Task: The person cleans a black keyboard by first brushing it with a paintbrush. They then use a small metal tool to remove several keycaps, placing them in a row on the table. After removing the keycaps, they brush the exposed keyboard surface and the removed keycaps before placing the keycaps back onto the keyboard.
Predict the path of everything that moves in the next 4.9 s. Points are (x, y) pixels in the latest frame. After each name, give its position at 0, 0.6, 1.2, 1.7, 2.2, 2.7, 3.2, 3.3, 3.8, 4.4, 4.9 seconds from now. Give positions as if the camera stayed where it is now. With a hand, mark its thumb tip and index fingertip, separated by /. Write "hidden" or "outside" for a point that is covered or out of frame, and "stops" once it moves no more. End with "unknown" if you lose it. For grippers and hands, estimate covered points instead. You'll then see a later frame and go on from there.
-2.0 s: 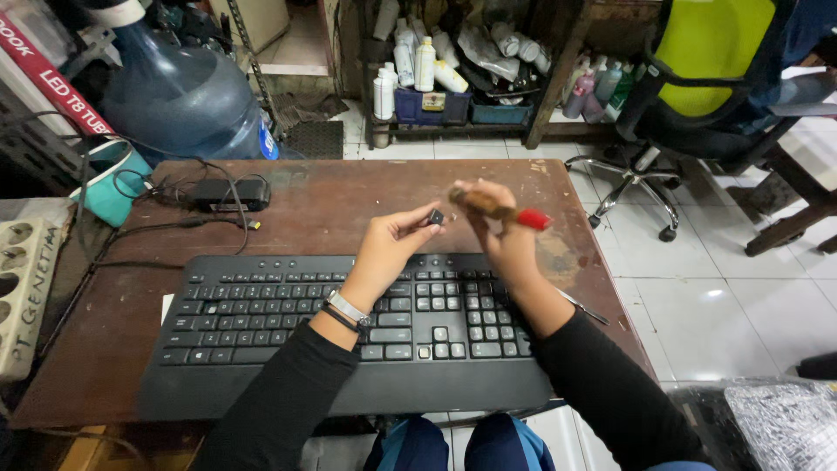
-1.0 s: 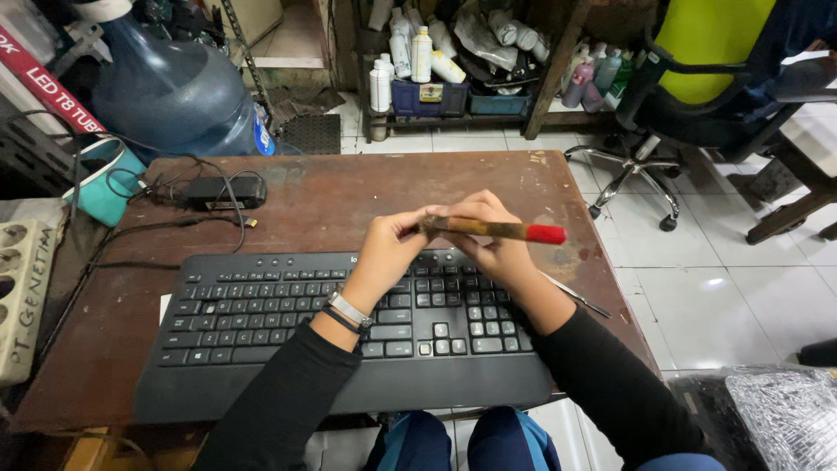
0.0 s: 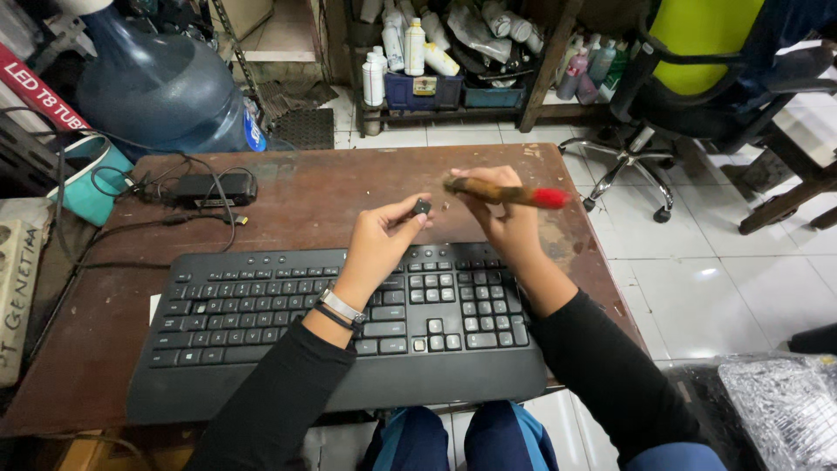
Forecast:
wooden paintbrush with red tip: (502, 194) (476, 239) (487, 208) (483, 215) (490, 204) (483, 199) (496, 197) (484, 205) (504, 185) (503, 199) (503, 199)
black square keycap: (421, 207) (417, 206) (413, 205) (409, 201) (409, 202) (409, 202) (406, 203) (405, 203) (405, 200) (420, 207) (437, 242)
left hand: (425, 219)/(427, 194) (431, 222)/(435, 197) (413, 215)/(409, 175) (408, 212)/(412, 181) (411, 211)/(420, 196) (408, 204)/(413, 189) (413, 209)/(411, 199) (410, 200)/(407, 193) (404, 199)/(400, 194) (416, 206)/(416, 195) (431, 247)/(438, 231)
right hand: (454, 195)/(459, 176) (434, 230)/(433, 218) (445, 206)/(443, 189) (446, 210)/(443, 192) (433, 221)/(451, 221) (440, 230)/(454, 228) (435, 217)/(453, 210) (438, 228)/(451, 208) (502, 200)/(491, 185) (467, 195)/(463, 170) (437, 254)/(441, 235)

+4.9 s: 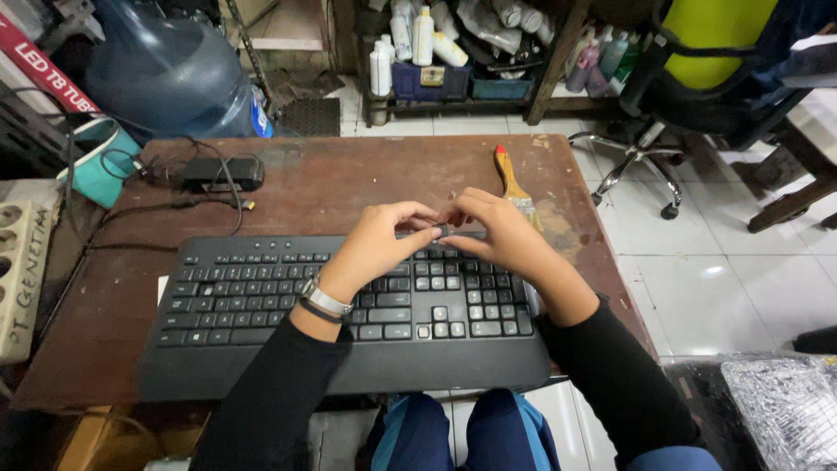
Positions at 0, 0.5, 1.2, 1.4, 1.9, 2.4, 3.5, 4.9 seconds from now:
black square keycap: (442, 230) (433, 296) (435, 323) (432, 329) (435, 329) (435, 330) hidden hidden
left hand: (435, 235)/(443, 219) (421, 307)/(423, 295) (413, 334)/(410, 323) (400, 327)/(408, 318) (409, 342)/(411, 324) (412, 338)/(413, 331) (404, 347)/(405, 324) (407, 350)/(407, 330)
right hand: (441, 242)/(446, 222) (434, 311)/(432, 289) (429, 332)/(432, 320) (430, 337)/(430, 322) (439, 332)/(434, 321) (434, 332)/(429, 329) (442, 316)/(443, 321) (436, 319)/(439, 323)

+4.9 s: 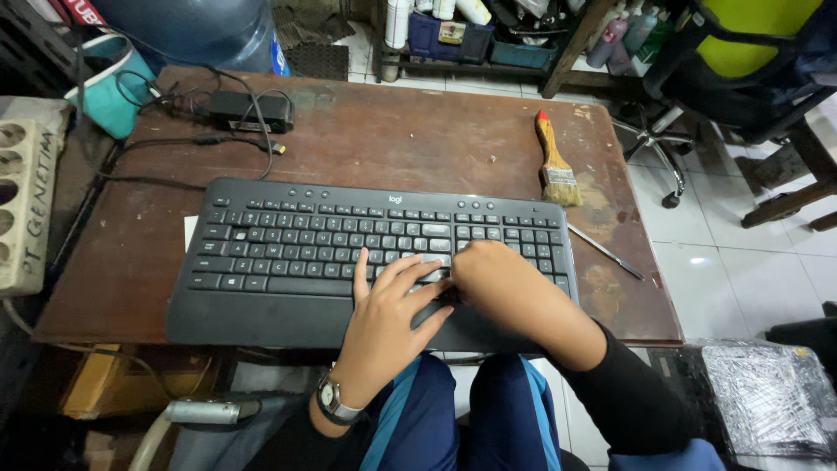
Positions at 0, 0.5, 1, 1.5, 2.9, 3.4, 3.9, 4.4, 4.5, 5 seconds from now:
black keyboard: (377, 266) (382, 270) (405, 275) (420, 276) stops
thin metal pry tool: (604, 251) (604, 251) (604, 251) (611, 269) (713, 284) (527, 150) (541, 156) (541, 157) (538, 160) (546, 169)
left hand: (451, 311)/(451, 292) (205, 270)/(179, 243) (226, 281)/(190, 247) (262, 283)/(214, 252) (481, 361)/(538, 324) (501, 288)/(510, 262) (471, 203)/(479, 195) (472, 218)/(480, 210) stops
right hand: (469, 284)/(472, 289) (568, 310)/(593, 254) (537, 365)/(589, 292) (615, 276)/(617, 264) (720, 324)/(713, 302) (512, 162)/(509, 165) (520, 158)/(542, 149) (530, 153)/(533, 143) (525, 157)/(528, 148) (516, 185)/(527, 181)

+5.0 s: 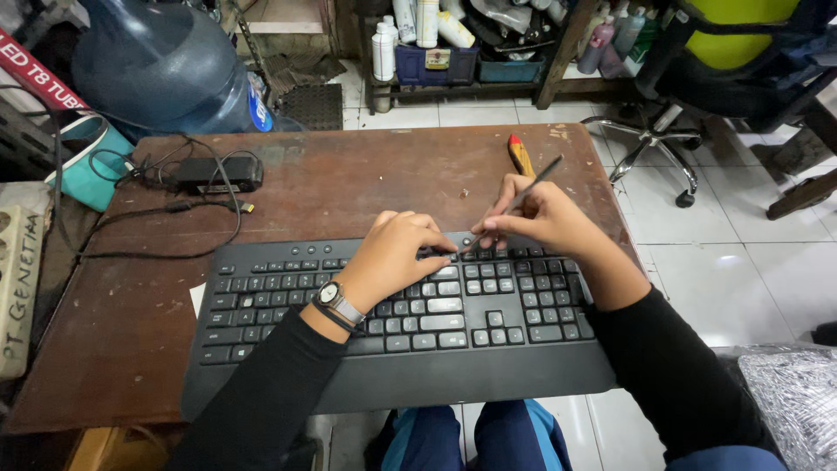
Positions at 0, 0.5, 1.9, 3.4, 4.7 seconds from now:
thin metal pry tool: (515, 203) (539, 226) (484, 251) (481, 177) (470, 249)
small black keycap: hidden hidden (453, 257) (472, 192) (471, 199)
left hand: (446, 264)/(450, 253) (451, 260)/(458, 249) (450, 266)/(453, 252) (416, 206)/(422, 189) (432, 267)/(435, 255)
right hand: (483, 225)/(494, 218) (511, 251)/(516, 239) (497, 252)/(502, 245) (477, 196)/(482, 183) (481, 249)/(492, 237)

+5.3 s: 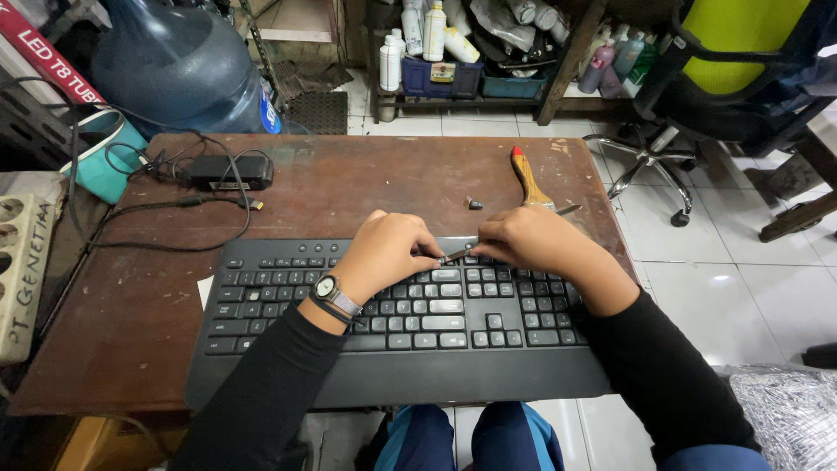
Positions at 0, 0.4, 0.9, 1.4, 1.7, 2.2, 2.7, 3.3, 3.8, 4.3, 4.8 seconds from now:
thin metal pry tool: (504, 237) (471, 250) (466, 228) (483, 203) (470, 187) (461, 223) (482, 241) (452, 253) (458, 234) (468, 193) (454, 196)
small black keycap: hidden (434, 255) (428, 225) (467, 212) (462, 205) stops
small black keycap: hidden hidden hidden hidden hidden hidden (421, 261) (417, 252) (428, 224) (457, 204) (442, 209)
left hand: (434, 265)/(439, 257) (436, 265)/(437, 253) (434, 234)/(444, 208) (428, 249)/(428, 182) (424, 239)/(425, 217) (419, 270)/(422, 253) (416, 267)/(414, 258) (421, 266)/(420, 257) (430, 231)/(436, 201) (421, 230)/(429, 174) (403, 237)/(405, 232)
right hand: (483, 252)/(490, 245) (479, 251)/(485, 251) (458, 238)/(456, 221) (478, 217)/(484, 208) (469, 206)/(477, 195) (471, 228)/(471, 212) (465, 254)/(476, 245) (462, 255)/(471, 250) (458, 244)/(449, 225) (465, 213)/(474, 201) (448, 215)/(450, 197)

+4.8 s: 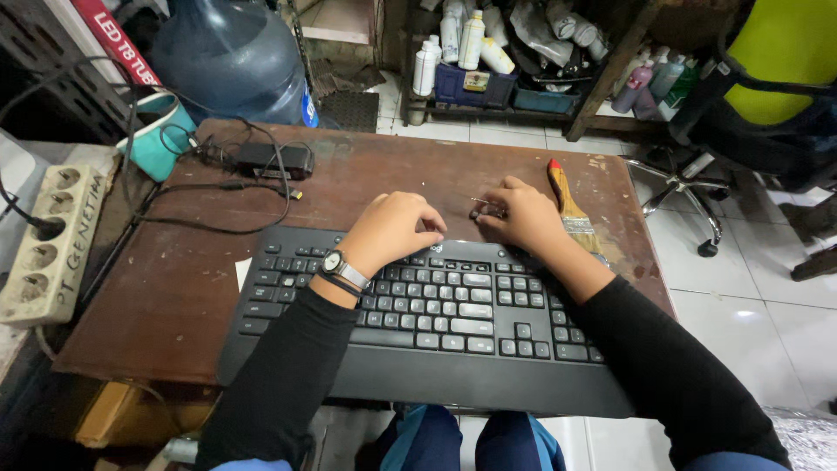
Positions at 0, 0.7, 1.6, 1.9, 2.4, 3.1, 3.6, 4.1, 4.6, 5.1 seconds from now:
thin metal pry tool: (488, 203) (476, 258) (472, 262) (471, 265) (470, 263) (509, 216) (471, 211) (476, 208) (449, 253) (476, 241)
small black keycap: hidden hidden hidden hidden (439, 263) (460, 218) (463, 218) (456, 213) (449, 216) (449, 216)
left hand: (437, 239)/(439, 234) (433, 266)/(436, 257) (435, 268)/(436, 259) (433, 269)/(434, 260) (435, 273)/(435, 259) (464, 229)/(467, 211) (454, 223)/(466, 166) (399, 183)/(402, 171) (408, 258)/(413, 245) (414, 271)/(412, 259)
right hand: (481, 221)/(483, 203) (492, 257)/(503, 257) (488, 261)/(498, 260) (484, 266)/(496, 259) (481, 265)/(494, 258) (495, 227)/(499, 206) (467, 221)/(471, 207) (470, 217)/(470, 207) (465, 255)/(465, 247) (462, 246)/(473, 252)

